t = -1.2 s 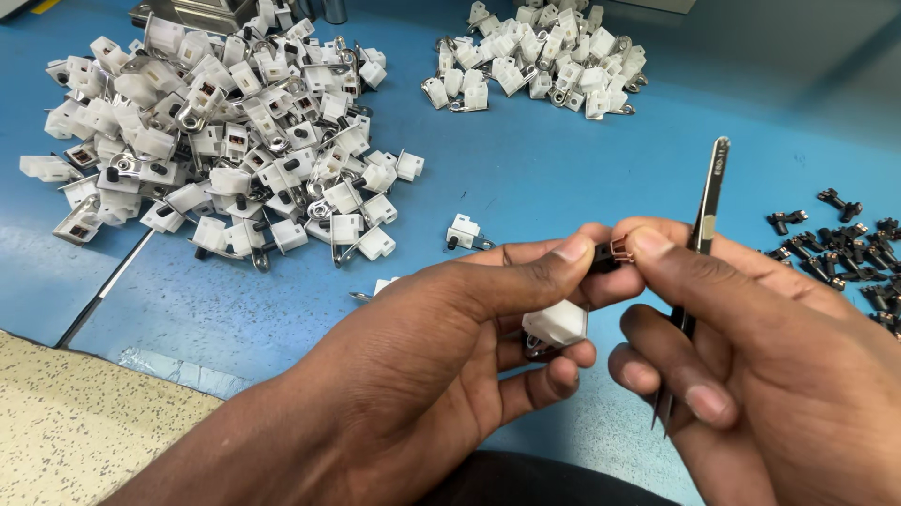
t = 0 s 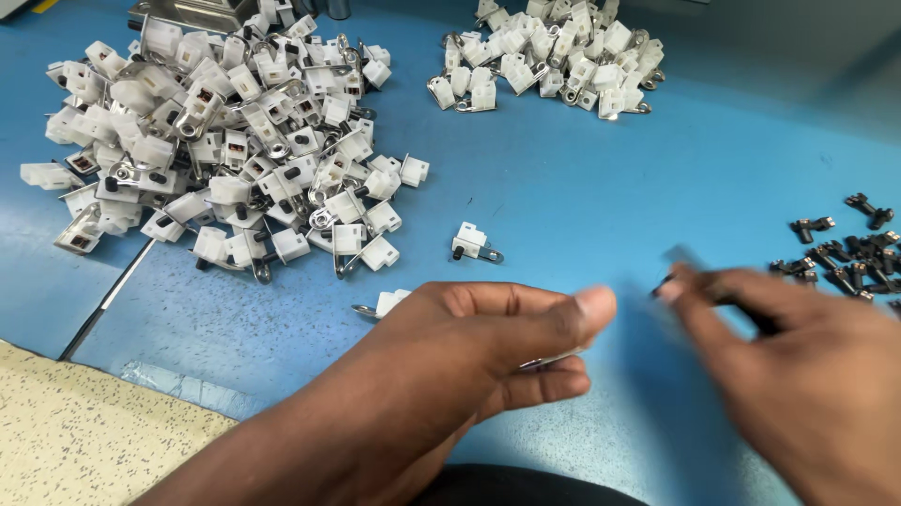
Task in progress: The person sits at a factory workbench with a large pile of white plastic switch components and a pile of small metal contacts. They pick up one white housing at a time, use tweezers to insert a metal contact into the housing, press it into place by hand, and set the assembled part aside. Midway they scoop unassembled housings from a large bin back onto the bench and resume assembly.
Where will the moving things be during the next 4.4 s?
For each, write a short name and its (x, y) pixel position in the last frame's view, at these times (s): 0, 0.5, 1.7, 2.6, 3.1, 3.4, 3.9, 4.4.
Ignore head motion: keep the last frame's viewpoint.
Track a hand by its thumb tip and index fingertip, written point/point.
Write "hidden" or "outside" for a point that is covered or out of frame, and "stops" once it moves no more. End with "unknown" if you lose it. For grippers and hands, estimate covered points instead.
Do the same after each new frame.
black metal tweezers: (732, 298) (780, 238) (745, 234) (653, 286) (786, 278) (769, 281) (801, 268) (711, 296)
white plastic switch housing: (552, 358) (552, 288) (587, 295) (543, 124) stops
white plastic switch housing: hidden hidden hidden (566, 318) (602, 360) (600, 366) (598, 336) (588, 315)
small black contact piece: (662, 288) (628, 228) hidden hidden hidden hidden hidden hidden
small black contact piece: hidden hidden hidden hidden hidden (712, 287) (705, 274) (620, 297)
left hand: (592, 308)/(586, 344) (596, 304)/(573, 299) (614, 323)/(592, 308) (577, 324)/(550, 310) (606, 384)/(582, 373) (611, 395)/(586, 374) (619, 368)/(603, 348) (615, 352)/(592, 315)
right hand: (668, 292)/(683, 284) (656, 225)/(648, 203) (620, 193)/(624, 174) (596, 343)/(598, 295) (751, 314)/(766, 296) (737, 315)/(745, 304) (711, 262)/(702, 275) (673, 281)/(643, 295)

